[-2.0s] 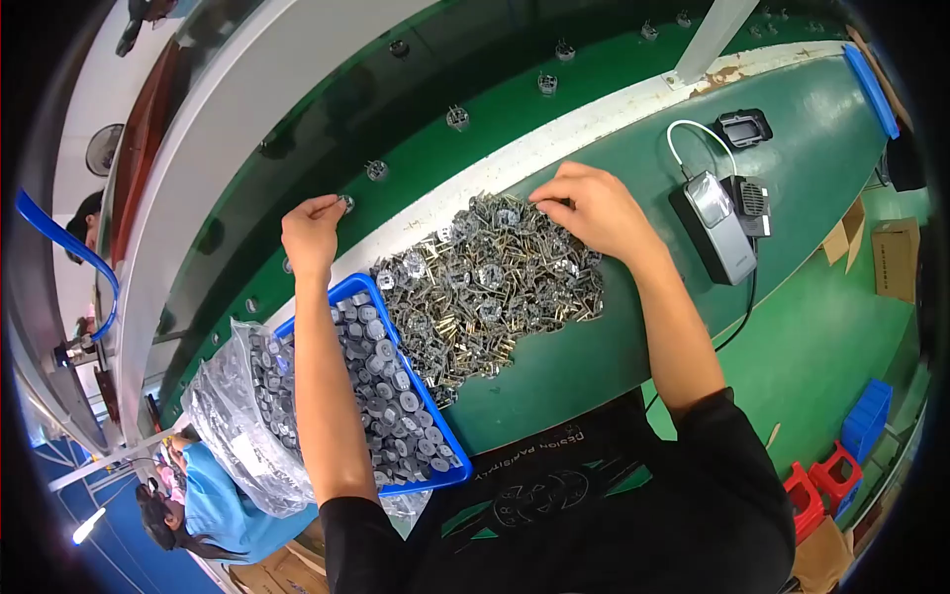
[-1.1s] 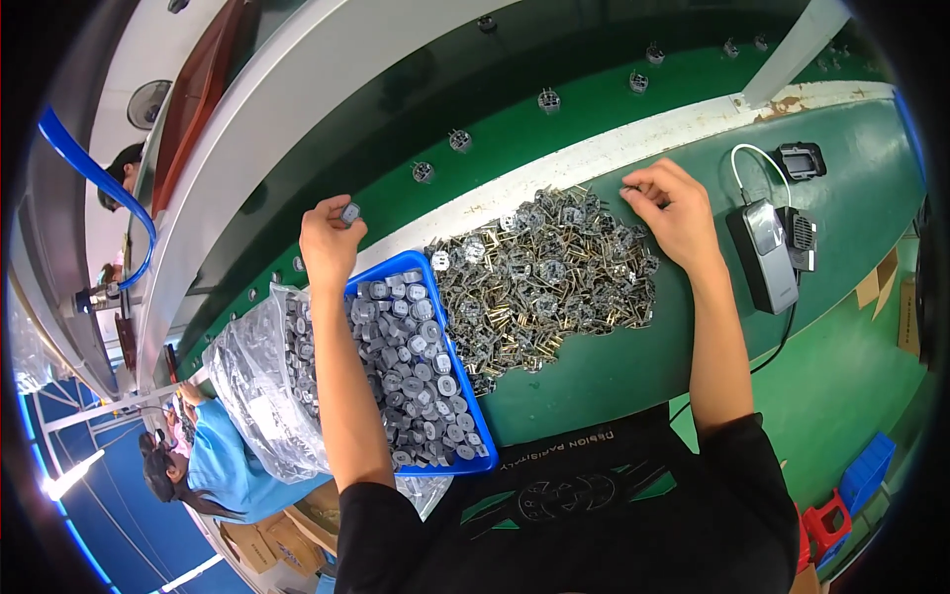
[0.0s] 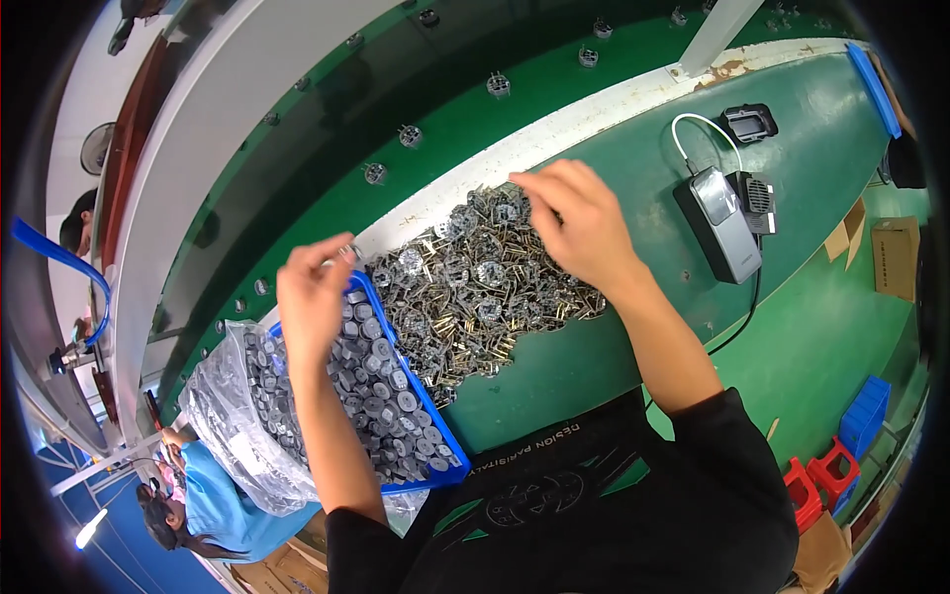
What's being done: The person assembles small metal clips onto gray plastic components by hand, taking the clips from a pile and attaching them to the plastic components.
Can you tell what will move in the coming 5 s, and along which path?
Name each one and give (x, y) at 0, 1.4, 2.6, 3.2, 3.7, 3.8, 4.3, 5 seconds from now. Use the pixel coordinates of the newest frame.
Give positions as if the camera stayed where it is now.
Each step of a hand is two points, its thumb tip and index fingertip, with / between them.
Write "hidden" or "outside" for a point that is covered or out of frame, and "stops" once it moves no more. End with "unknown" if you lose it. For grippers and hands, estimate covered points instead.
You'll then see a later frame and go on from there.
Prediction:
gray plastic component: (347, 255) (352, 182) stops
gray plastic component: hidden (342, 345) (402, 345) (406, 310) (336, 185) (337, 182) (305, 207) (305, 207)
gray plastic component: hidden (260, 288) (260, 288) (260, 288) (278, 272) (281, 269) (302, 252) (360, 337)
small metal clip: hidden (473, 293) (453, 319) hidden hidden hidden hidden hidden
small metal clip: hidden (543, 165) (543, 165) (543, 165) (552, 166) (561, 167) (570, 155) (574, 161)
left hand: (348, 256)/(346, 239) (404, 320)/(389, 304) (463, 328)/(445, 290) (445, 303)/(438, 272) (342, 177)/(344, 174) (343, 176)/(343, 174) (317, 233)/(318, 216) (424, 323)/(405, 277)
right hand: (533, 207)/(512, 184) (476, 293)/(477, 279) (463, 317)/(460, 303) (494, 291)/(456, 290) (565, 177)/(547, 160) (562, 176)/(552, 158) (566, 163)/(569, 150) (573, 169)/(565, 148)

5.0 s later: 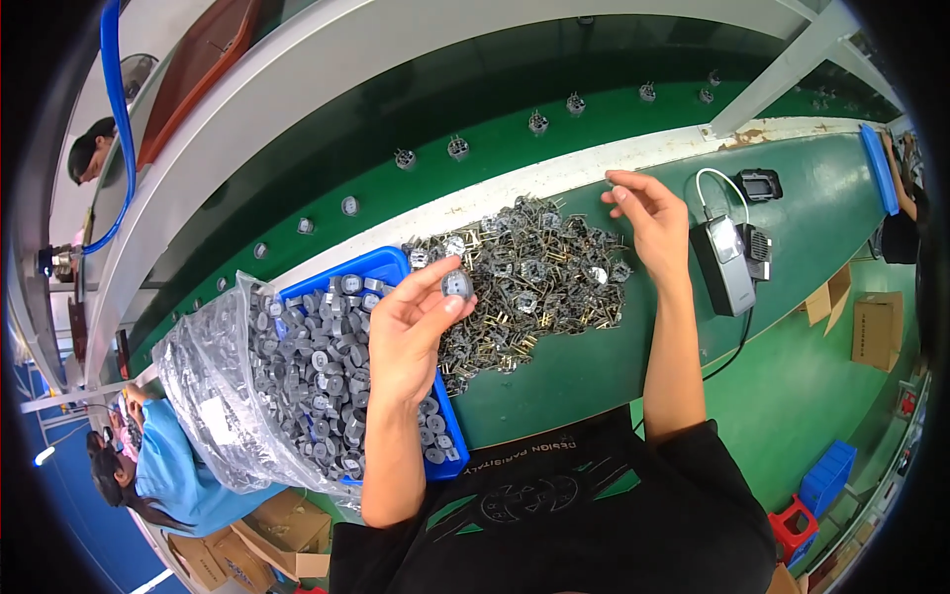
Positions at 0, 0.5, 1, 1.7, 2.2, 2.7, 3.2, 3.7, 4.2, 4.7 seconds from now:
gray plastic component: (457, 284) (504, 310) (494, 305) (514, 297) (462, 163) (417, 148) (526, 115) stops
gray plastic component: (350, 205) (350, 205) (350, 205) (350, 205) (350, 205) (350, 205) (430, 173) (588, 222) (605, 226) (590, 237)
small metal clip: (615, 190) (525, 291) (497, 300) hidden hidden hidden hidden hidden hidden hidden
small metal clip: hidden hidden hidden hidden hidden (580, 209) (583, 200) (563, 216) (541, 242) (530, 261)
left hand: (466, 304)/(453, 259) (515, 337)/(512, 287) (504, 334)/(489, 289) (496, 333)/(474, 292) (383, 188)/(376, 177) (373, 160)/(368, 157) (394, 194)/(406, 169) (533, 268)/(525, 228) (534, 278)/(521, 232) (535, 282)/(522, 243)
right hand: (611, 197)/(608, 178) (526, 319)/(515, 275) (514, 307)/(510, 292) (504, 304)/(506, 292) (587, 200)/(579, 186) (592, 210)/(587, 203) (587, 210)/(576, 189) (562, 227)/(563, 206) (551, 252)/(553, 220) (539, 261)/(544, 250)

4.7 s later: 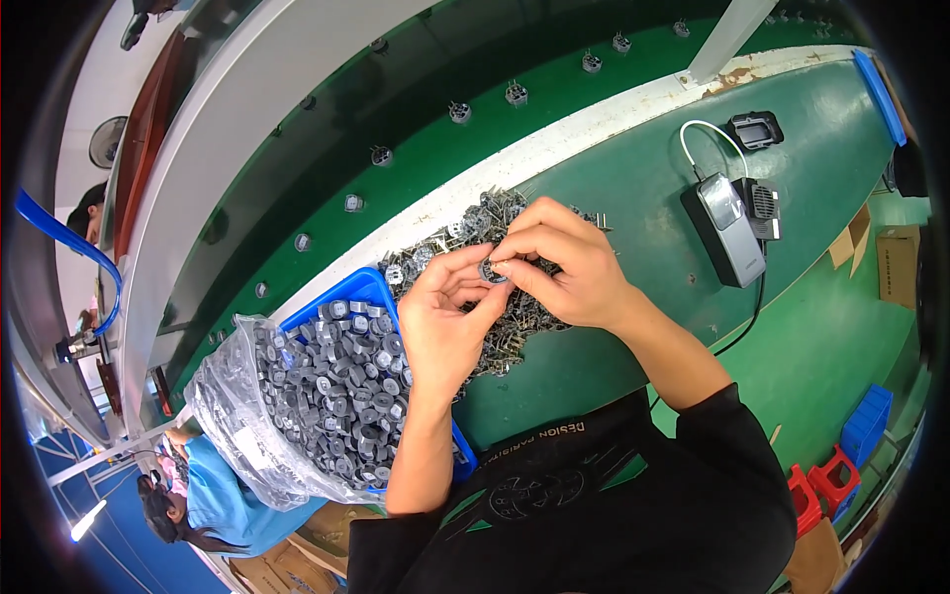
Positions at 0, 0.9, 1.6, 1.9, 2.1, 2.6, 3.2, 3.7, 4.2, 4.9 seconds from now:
gray plastic component: (493, 269) (359, 218) hidden hidden hidden (401, 169) stops
gray plastic component: (353, 202) (353, 202) (399, 185) (418, 180) (429, 176) (452, 282) (470, 281) (469, 287) (327, 209) (332, 204)
small metal clip: hidden hidden (602, 172) (590, 168) (571, 181) (551, 147) (543, 172) (489, 275) hidden hidden
left hand: (507, 284)/(486, 246) (357, 215)/(351, 207) (378, 170)/(358, 172) (394, 167)/(381, 171) (419, 185)/(406, 169) (466, 287)/(452, 249) (489, 291)/(477, 244) (499, 294)/(489, 246) (323, 209)/(319, 197) (344, 198)/(352, 165)
right hand: (502, 266)/(503, 255) (615, 217)/(624, 201) (620, 184)/(616, 176) (606, 174)/(602, 166) (589, 180)/(587, 171) (556, 151)/(555, 139) (552, 176)/(552, 166) (500, 274)/(501, 267) (572, 171)/(564, 158) (536, 167)/(537, 157)

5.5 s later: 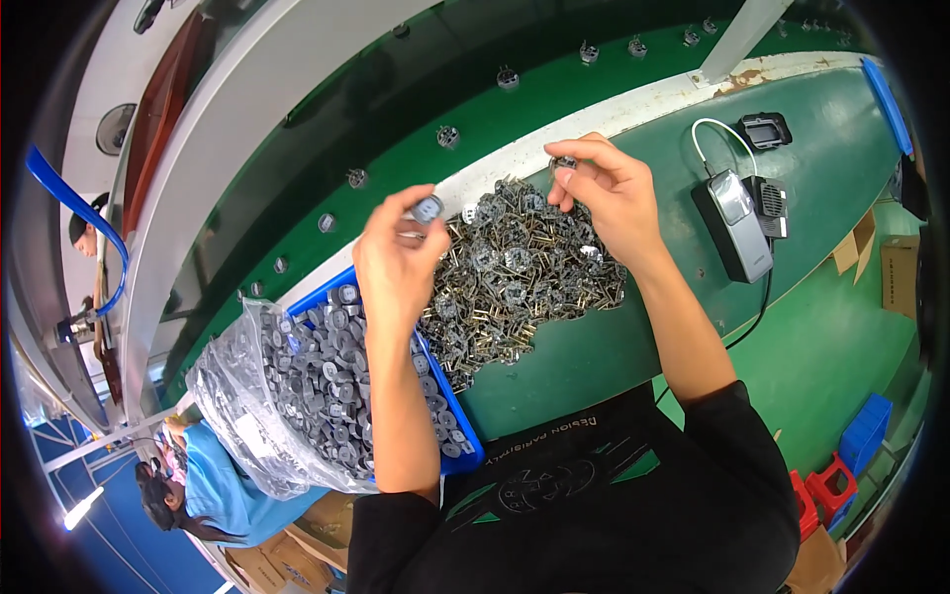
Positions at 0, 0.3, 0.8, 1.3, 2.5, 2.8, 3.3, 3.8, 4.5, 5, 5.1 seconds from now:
gray plastic component: (427, 209) (470, 257) (487, 278) (488, 268) (414, 139) stops
gray plastic component: (327, 223) (327, 223) (327, 223) (327, 223) (364, 194) (369, 192) (516, 247) (508, 257) (390, 165) (405, 155) (405, 155)
gray plastic component: (279, 264) (279, 264) (279, 264) (279, 264) (279, 264) (279, 264) (279, 264) (279, 264) (279, 264) (279, 264) (348, 208)
small metal clip: (563, 163) (510, 234) (493, 274) hidden hidden hidden hidden hidden hidden hidden hidden
small metal clip: hidden hidden hidden hidden (586, 181) (586, 176) (513, 245) hidden hidden hidden hidden
left hand: (439, 221)/(428, 193) (489, 275)/(477, 230) (504, 299)/(497, 250) (507, 286)/(500, 234) (361, 201)/(353, 179) (380, 198)/(364, 180) (513, 273)/(507, 228) (508, 279)/(508, 239) (383, 164)/(379, 156) (315, 208)/(315, 179) (334, 214)/(327, 193)
right hand: (558, 173)/(550, 143) (513, 242)/(505, 220) (504, 274)/(500, 264) (505, 266)/(492, 254) (592, 194)/(587, 182) (582, 188)/(578, 175) (524, 245)/(525, 234) (513, 259)/(509, 253) (574, 202)/(556, 192) (583, 196)/(577, 182) (583, 194)/(575, 182)

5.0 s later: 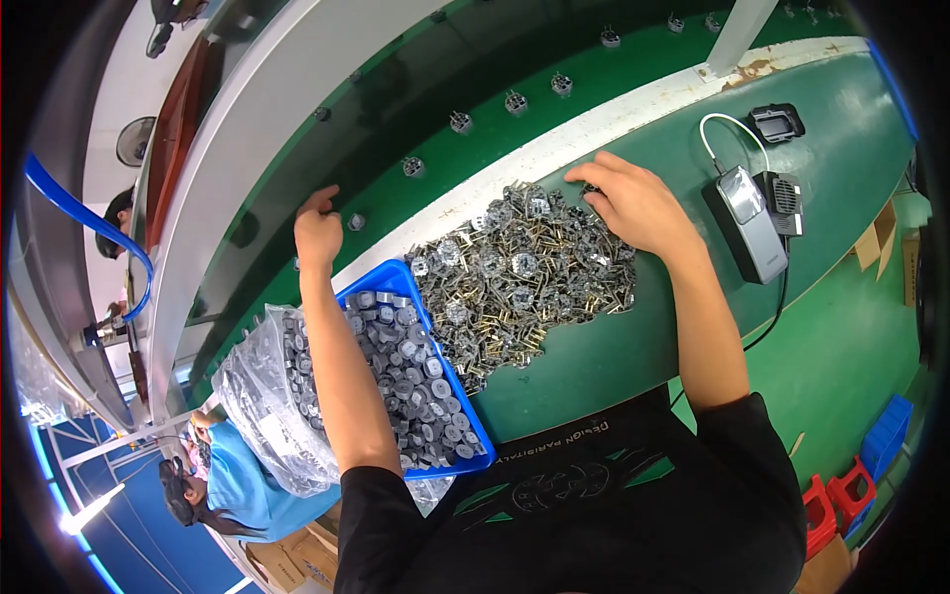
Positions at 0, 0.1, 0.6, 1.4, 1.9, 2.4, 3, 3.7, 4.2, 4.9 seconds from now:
gray plastic component: (355, 221) (355, 219) (343, 217) (505, 264) (509, 267) (523, 259) (407, 174) (413, 166) stops
gray plastic component: (309, 265) (309, 265) (309, 265) (309, 265) (309, 265) (309, 265) (336, 234) (359, 209) (431, 315) (452, 344)
small metal clip: hidden (579, 193) (566, 196) (506, 264) (507, 267) hidden hidden hidden hidden hidden
left hand: (335, 215)/(333, 187) (353, 221)/(346, 200) (373, 236)/(360, 207) (513, 282)/(504, 244) (519, 286)/(511, 247) (519, 277)/(513, 233) (393, 174)/(392, 169) (370, 210)/(360, 198) (442, 302)/(432, 276) (473, 318)/(484, 283)
right hand: (594, 198)/(587, 184) (593, 196)/(585, 185) (573, 200)/(573, 190) (517, 264)/(517, 257) (515, 265)/(517, 257) (522, 258)/(516, 247) (553, 175)/(552, 170) (542, 193)/(547, 193) (561, 177)/(562, 179) (582, 175)/(568, 163)

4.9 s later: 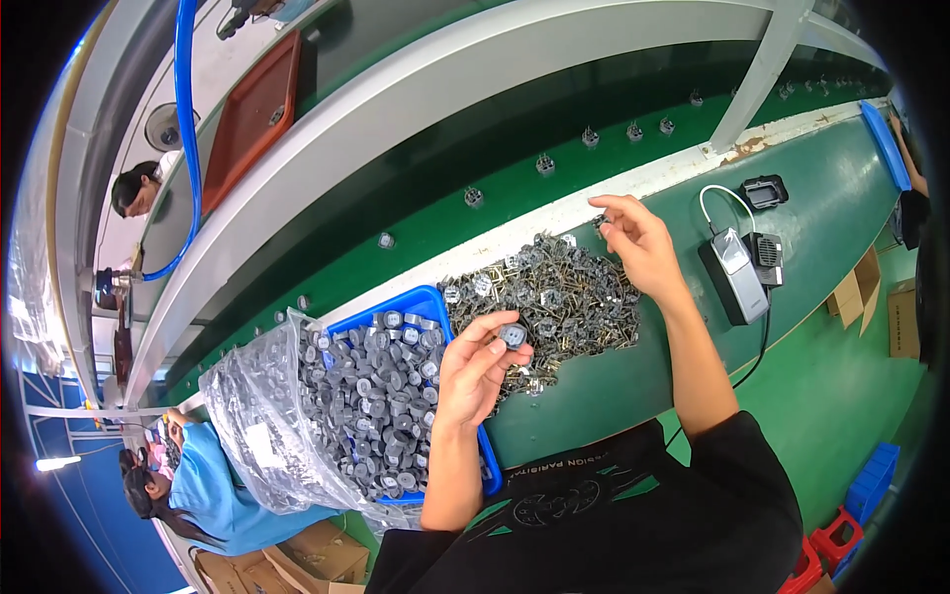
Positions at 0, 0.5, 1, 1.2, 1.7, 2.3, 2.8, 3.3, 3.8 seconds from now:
gray plastic component: (512, 336) (528, 294) (529, 300) (539, 304) (537, 295) (412, 222) (450, 196) stops
gray plastic component: (386, 239) (386, 239) (386, 239) (386, 239) (386, 239) (386, 239) (463, 196) (512, 211) (566, 283)
small metal clip: (601, 221) (553, 290) (522, 326) (526, 332) hidden hidden hidden hidden hidden
small metal clip: hidden hidden hidden hidden hidden hidden (604, 236) (590, 252) (544, 298)
left hand: (500, 340)/(512, 311) (495, 332)/(493, 302) (514, 350)/(506, 313) (518, 353)/(510, 315) (473, 333)/(471, 311) (384, 229)/(379, 224) (437, 207)/(430, 201) (462, 245)/(458, 226) (542, 324)/(529, 276)
right hand: (601, 228)/(591, 218) (562, 291)/(549, 281) (532, 328)/(532, 320) (534, 326)/(535, 320) (545, 325)/(531, 311) (612, 252)/(609, 250) (618, 242)/(597, 227) (595, 255)/(597, 241) (552, 294)/(553, 287)

